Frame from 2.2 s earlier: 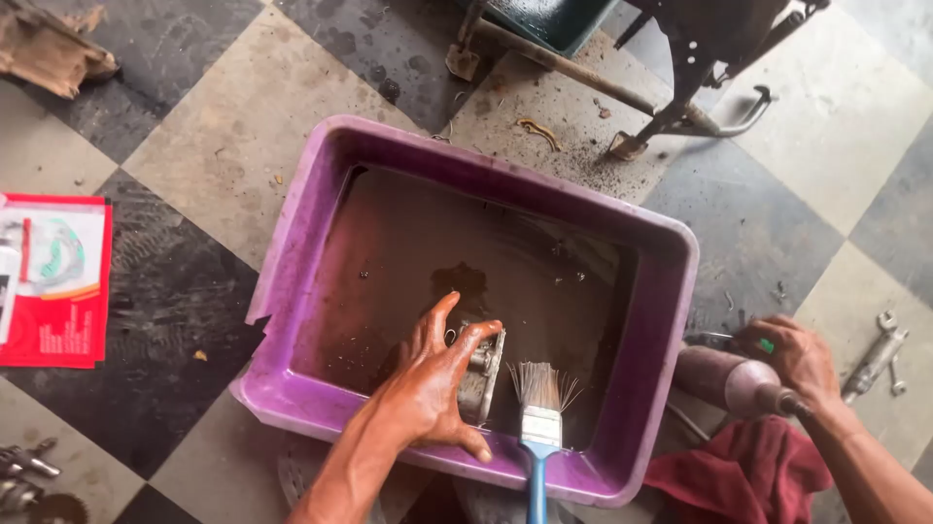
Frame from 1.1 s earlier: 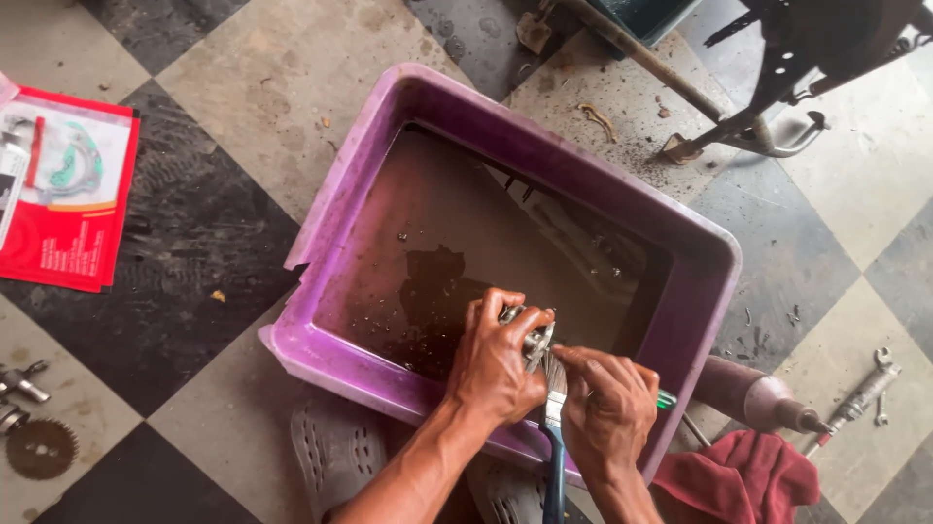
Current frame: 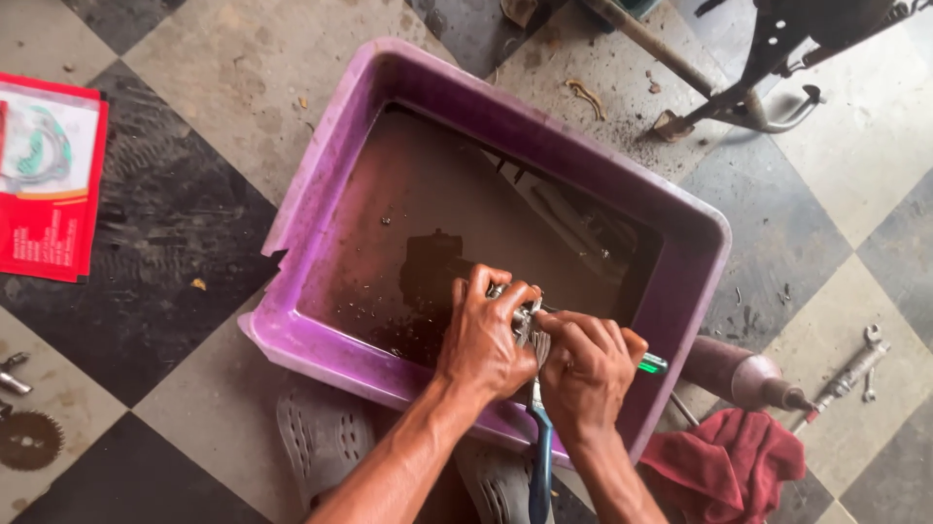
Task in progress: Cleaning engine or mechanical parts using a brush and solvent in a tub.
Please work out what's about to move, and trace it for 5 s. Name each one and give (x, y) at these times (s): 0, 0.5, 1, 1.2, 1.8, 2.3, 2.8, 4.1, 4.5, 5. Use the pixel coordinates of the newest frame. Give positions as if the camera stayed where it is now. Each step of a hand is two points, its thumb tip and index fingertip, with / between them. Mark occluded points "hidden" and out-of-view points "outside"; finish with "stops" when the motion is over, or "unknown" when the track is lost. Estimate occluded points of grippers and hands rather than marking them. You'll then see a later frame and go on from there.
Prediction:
green-handled screwdriver: (609, 344) (604, 359) (606, 371) (612, 366) (620, 343) (616, 360) (602, 365) (610, 349) (613, 332) (625, 333)
left hand: (520, 349)/(531, 300) (521, 349)/(530, 299) (529, 340)/(533, 297) stops
right hand: (558, 350)/(537, 336) (557, 346)/(536, 331) (561, 348)/(541, 337) (557, 343)/(537, 335) (562, 343)/(546, 335) (566, 339)/(544, 326) (567, 348)/(554, 345) (565, 344)/(550, 339) (569, 337)/(553, 330) (576, 333)/(556, 329)

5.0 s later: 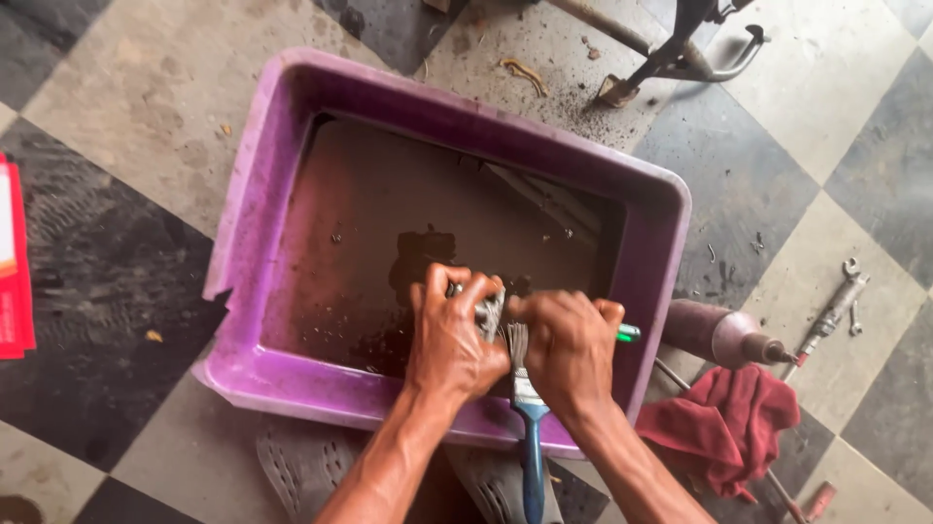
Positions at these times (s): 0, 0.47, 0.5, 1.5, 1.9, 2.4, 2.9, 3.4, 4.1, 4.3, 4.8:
silver metal engine cover: (485, 311) (482, 311) (485, 311) (489, 315) (486, 308) (485, 305) (485, 305) (484, 309) (478, 332) (485, 327) (474, 313)
green-handled screwdriver: (583, 323) (574, 322) (569, 322) (553, 330) (561, 334) (552, 338) (575, 334) (577, 337) (583, 319) (583, 338) (575, 320)
left hand: (491, 339)/(493, 292) (484, 342)/(492, 289) (485, 342)/(493, 289) (482, 344)/(495, 293) (500, 335)/(487, 284) (498, 332)/(487, 282) (500, 328)/(487, 280) (500, 327)/(485, 281) (483, 364)/(460, 278) (490, 369)/(466, 291) (491, 343)/(460, 284)
right hand: (535, 330)/(514, 330) (547, 313)/(536, 295) (538, 317)/(530, 296) (521, 316)/(523, 297) (535, 312)/(521, 301) (516, 324)/(510, 317) (531, 320)/(518, 319) (527, 312)/(516, 312) (559, 308)/(548, 304) (556, 321)/(551, 315) (566, 319)/(563, 271)

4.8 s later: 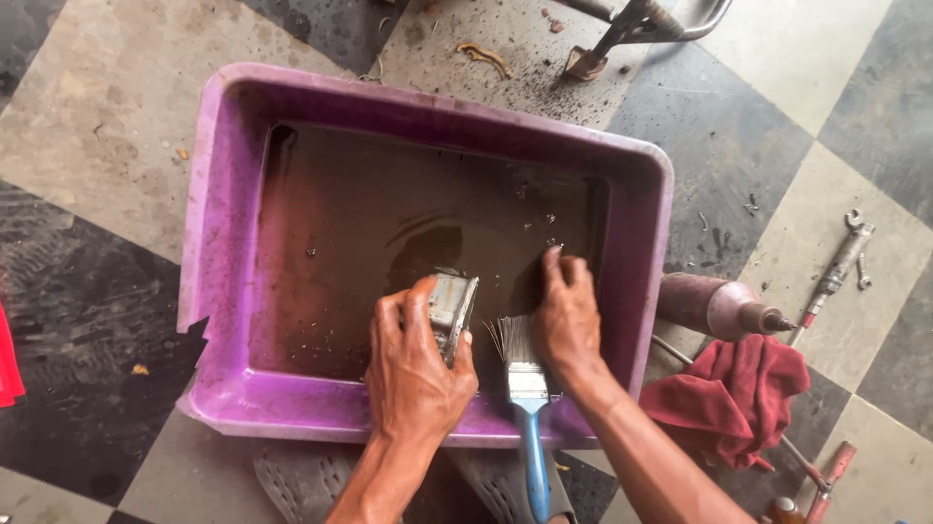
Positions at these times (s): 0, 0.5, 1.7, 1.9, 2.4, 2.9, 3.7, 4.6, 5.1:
silver metal engine cover: (449, 311) (461, 321) (461, 321) (463, 321) (462, 316) (464, 320) (469, 315) (470, 311) (469, 307)
green-handled screwdriver: (566, 303) (557, 323) (553, 352) (552, 349) (556, 351) (546, 399) (548, 377) (544, 356) (542, 347)
left hand: (470, 340)/(430, 283) (493, 344)/(456, 306) (471, 342)/(459, 306) (471, 342)/(459, 304) (476, 343)/(456, 304) (469, 341)/(457, 300) (476, 337)/(464, 297) (473, 332)/(462, 296) (474, 329)/(461, 293)
right hand: (556, 303)/(548, 253) (528, 308)/(519, 295) (517, 351)/(490, 332) (515, 344)/(491, 330) (511, 353)/(490, 344) (519, 372)/(505, 370) (512, 351)/(503, 346) (519, 341)/(505, 336) (509, 334)/(499, 325)

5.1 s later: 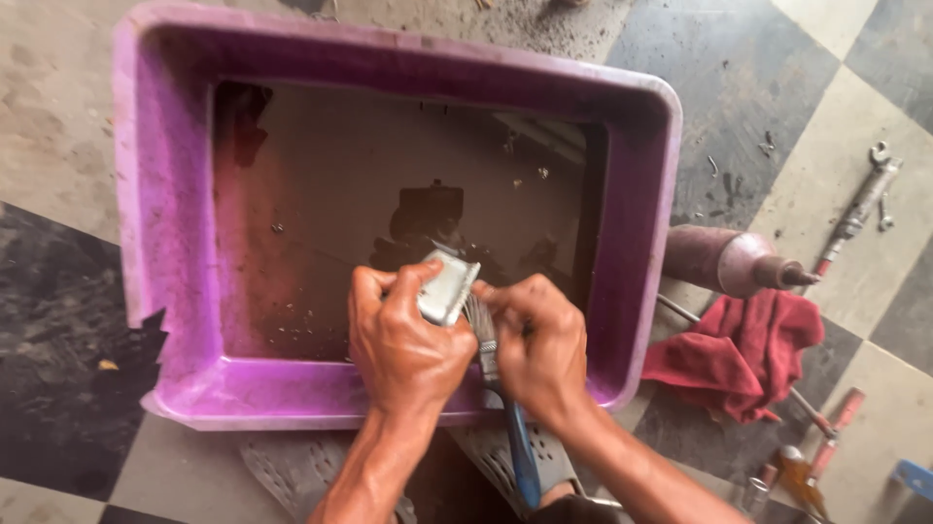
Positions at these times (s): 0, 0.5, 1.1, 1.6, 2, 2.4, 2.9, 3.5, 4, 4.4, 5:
silver metal engine cover: (446, 288) (445, 297) (441, 297) (441, 301) (437, 298) (435, 296) (436, 295) (389, 318) (391, 343) (378, 317) (401, 307)
green-handled screwdriver: (528, 329) (526, 348) (510, 308) (526, 324) (548, 272) (511, 317) (574, 251) (577, 298) (524, 305) (550, 276) (541, 284)
left hand: (453, 313)/(436, 274) (447, 316)/(433, 274) (447, 317)/(434, 275) (443, 318)/(436, 281) (440, 319)/(434, 277) (439, 315)/(431, 275) (437, 315)/(428, 274) (394, 338)/(350, 280) (405, 352)/(353, 291) (430, 348)/(384, 262) (429, 317)/(405, 276)
right hand: (492, 316)/(480, 307) (494, 324)/(480, 312) (480, 311)/(475, 276) (472, 319)/(464, 310) (526, 266)/(524, 267) (460, 313)/(458, 301) (553, 231)/(556, 216) (533, 265)/(540, 271) (511, 295)/(526, 273) (523, 285)/(545, 255) (533, 265)/(518, 251)

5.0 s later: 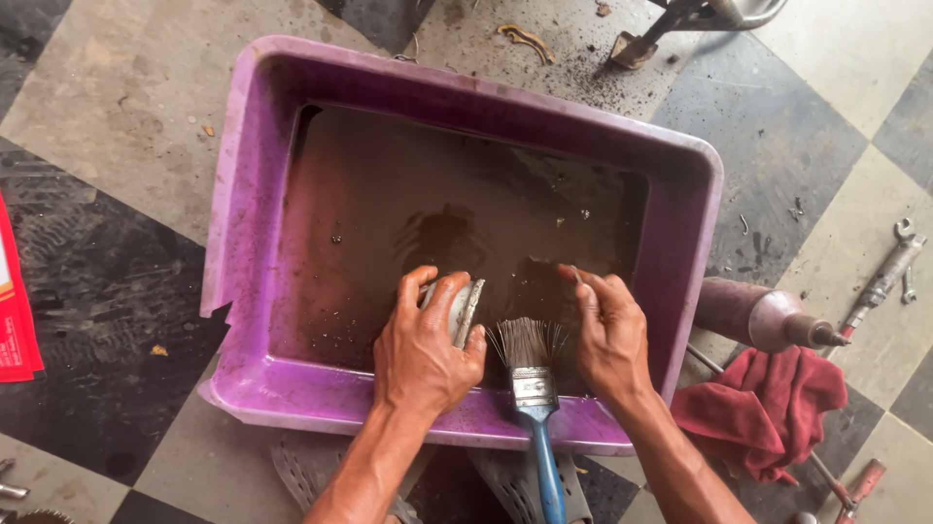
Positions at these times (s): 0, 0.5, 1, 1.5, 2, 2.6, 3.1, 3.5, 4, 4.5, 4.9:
silver metal engine cover: (458, 310) (453, 305) (456, 303) (459, 303) (458, 304) (451, 305) (449, 312) (448, 298) (449, 327) stops
green-handled screwdriver: (590, 301) (555, 324) (548, 325) (554, 324) (560, 335) (592, 320) (591, 295) (594, 271) stops
blue-handled paintbrush: (535, 412) (535, 412) (535, 412) (535, 412) (535, 412) (535, 412) (535, 412) (535, 412) (564, 328) (548, 428) (537, 417)
left hand: (482, 321)/(464, 281) (470, 328)/(460, 275) (473, 328)/(460, 276) (471, 329)/(461, 276) (473, 326)/(459, 273) (500, 294)/(457, 282) (501, 217)/(458, 261) (476, 326)/(415, 221) (470, 356)/(419, 256) (432, 348)/(426, 296) (438, 348)/(430, 300)
right hand: (582, 284)/(566, 270) (499, 326)/(475, 321) (498, 306)/(483, 305) (495, 311)/(479, 306) (494, 314)/(479, 309) (568, 296)/(562, 285) (596, 298)/(582, 268) (537, 354)/(511, 340) (543, 303)/(539, 277) (507, 385)/(497, 366) (510, 387)/(522, 373)

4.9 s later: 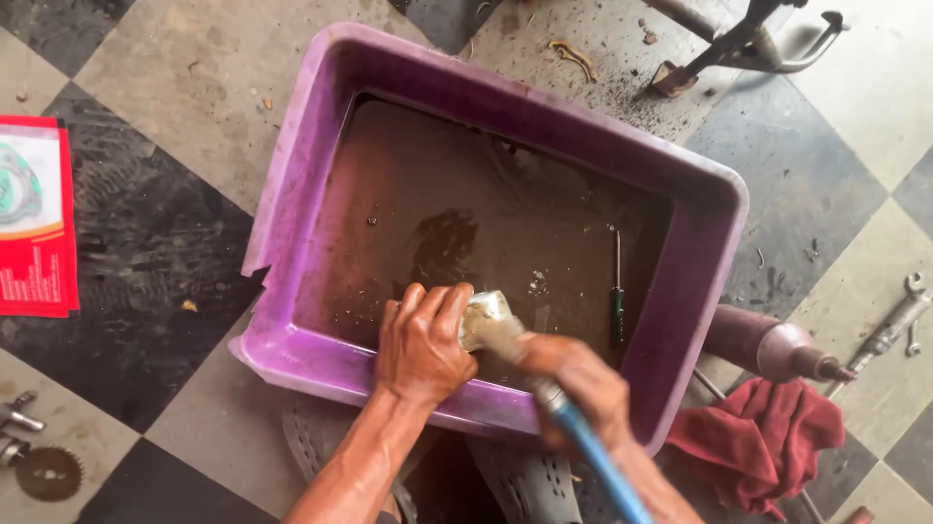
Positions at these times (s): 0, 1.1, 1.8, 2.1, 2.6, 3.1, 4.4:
silver metal engine cover: (483, 319) (479, 324) (518, 329) (536, 306) (517, 293) (527, 300) (470, 306)
blue-handled paintbrush: (563, 410) (616, 389) (622, 348) (621, 419) (641, 378) (564, 429) (632, 401)
left hand: (468, 340)/(467, 292) (480, 350)/(471, 279) (495, 329)/(510, 290) (515, 294)/(528, 280) (497, 284)/(492, 268) (490, 303)/(493, 277) (456, 323)/(440, 284)
right hand: (542, 377)/(557, 363) (575, 366)/(575, 338) (570, 332)/(582, 308) (561, 368)/(589, 345) (592, 340)/(602, 320) (582, 359)/(582, 341) (572, 346)/(582, 322)

